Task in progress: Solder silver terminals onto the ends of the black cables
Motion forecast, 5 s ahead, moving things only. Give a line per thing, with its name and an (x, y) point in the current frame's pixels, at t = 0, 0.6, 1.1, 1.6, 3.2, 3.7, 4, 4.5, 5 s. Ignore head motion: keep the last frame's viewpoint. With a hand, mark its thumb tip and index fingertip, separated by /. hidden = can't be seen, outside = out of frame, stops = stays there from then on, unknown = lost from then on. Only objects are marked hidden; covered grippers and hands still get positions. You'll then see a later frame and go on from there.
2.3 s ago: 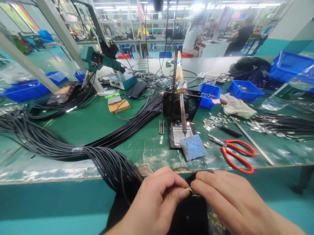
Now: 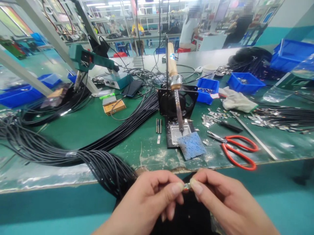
black cable: (180, 188) (182, 189) (181, 188) (182, 186) (180, 171) (178, 147) (178, 143) stops
small silver terminal: (187, 186) (189, 186) (188, 185) (189, 184) (187, 168) (184, 144) (184, 141) stops
left hand: (186, 183)/(188, 200) (189, 187)/(189, 197) (189, 184)/(190, 192) (189, 182)/(188, 193) (186, 166)/(183, 178) (183, 144)/(181, 154) (182, 140)/(180, 150) (183, 138)/(181, 147) (182, 138)/(181, 148)
right hand: (191, 184)/(193, 201) (192, 188)/(193, 199) (193, 185)/(192, 195) (192, 183)/(191, 192) unknown

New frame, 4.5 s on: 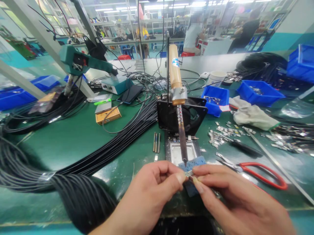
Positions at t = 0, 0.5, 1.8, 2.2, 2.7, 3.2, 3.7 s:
black cable: (183, 176) (182, 175) (182, 170) stops
small silver terminal: (189, 174) (189, 173) (189, 168) stops
left hand: (190, 172)/(187, 185) (188, 172)/(186, 185) (187, 168)/(185, 179) stops
right hand: (199, 187)/(198, 187) (198, 187)/(198, 187) (197, 180)/(197, 180) stops

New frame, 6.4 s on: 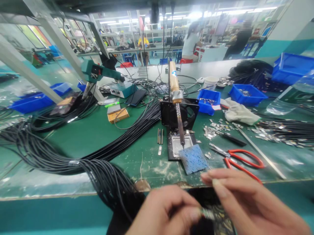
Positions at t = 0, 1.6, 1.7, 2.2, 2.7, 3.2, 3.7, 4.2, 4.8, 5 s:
black cable: (196, 212) hidden (197, 188) (189, 203) (194, 206) (193, 204) (190, 201) (187, 199) (186, 192) (185, 188)
small silver terminal: hidden hidden (233, 163) (203, 188) (204, 201) (202, 200) (198, 198) (196, 196) (194, 191) (194, 185)

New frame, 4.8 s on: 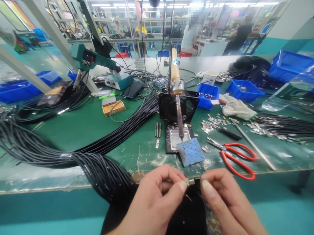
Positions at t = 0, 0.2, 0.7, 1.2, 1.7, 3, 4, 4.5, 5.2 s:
black cable: (183, 184) (182, 180) (180, 158) (179, 146) (178, 144) (177, 143) (177, 142) (178, 143) (180, 153)
small silver terminal: (191, 182) (191, 177) (187, 156) (185, 146) (184, 144) (183, 142) (183, 142) (183, 143) (187, 152)
left hand: (192, 180)/(186, 193) (191, 175)/(186, 186) (185, 155)/(182, 164) (184, 142)/(181, 150) (182, 141)/(180, 149) (181, 139)/(180, 147) (181, 139)/(180, 147) (181, 140)/(179, 149) (184, 148)/(183, 159)
right hand: (203, 182)/(200, 184) (199, 184)/(198, 190) (193, 167)/(192, 166) (190, 158)/(188, 155) (189, 155)/(186, 153) (187, 150)/(186, 149) (188, 152)/(186, 149) (188, 153)/(186, 151) (192, 160)/(192, 159)

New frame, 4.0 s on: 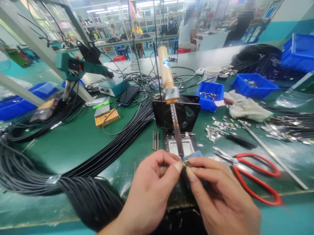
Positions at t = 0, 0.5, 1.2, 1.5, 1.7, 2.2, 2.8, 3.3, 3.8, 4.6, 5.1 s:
black cable: (178, 165) (178, 166) (182, 181) (187, 204) (195, 233) hidden hidden outside outside outside outside
small silver terminal: (185, 164) (186, 164) (191, 178) (197, 199) (208, 229) hidden hidden hidden hidden hidden hidden
small silver terminal: hidden hidden hidden hidden hidden (216, 167) (218, 165) (233, 177) (213, 230) outside outside
left hand: (183, 160)/(181, 172) (182, 161)/(181, 174) (187, 175)/(187, 189) (195, 199)/(195, 216) (203, 225)/outside (130, 163)/(135, 154) unknown
right hand: (193, 175)/(189, 175) (193, 177)/(189, 176) (199, 189)/(198, 190) (210, 210)/(210, 213) (222, 177)/(223, 175) (223, 165)/(222, 160) (223, 166)/(221, 163) (241, 184)/(240, 184) (221, 231)/(221, 233) (214, 230)/outside outside

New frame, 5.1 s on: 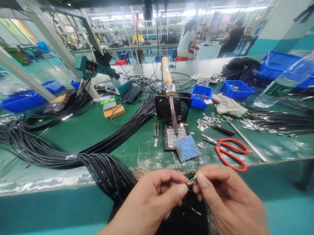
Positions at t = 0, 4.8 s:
black cable: (184, 188) (174, 180)
left hand: (191, 185)/(193, 190) (178, 177)/(184, 187)

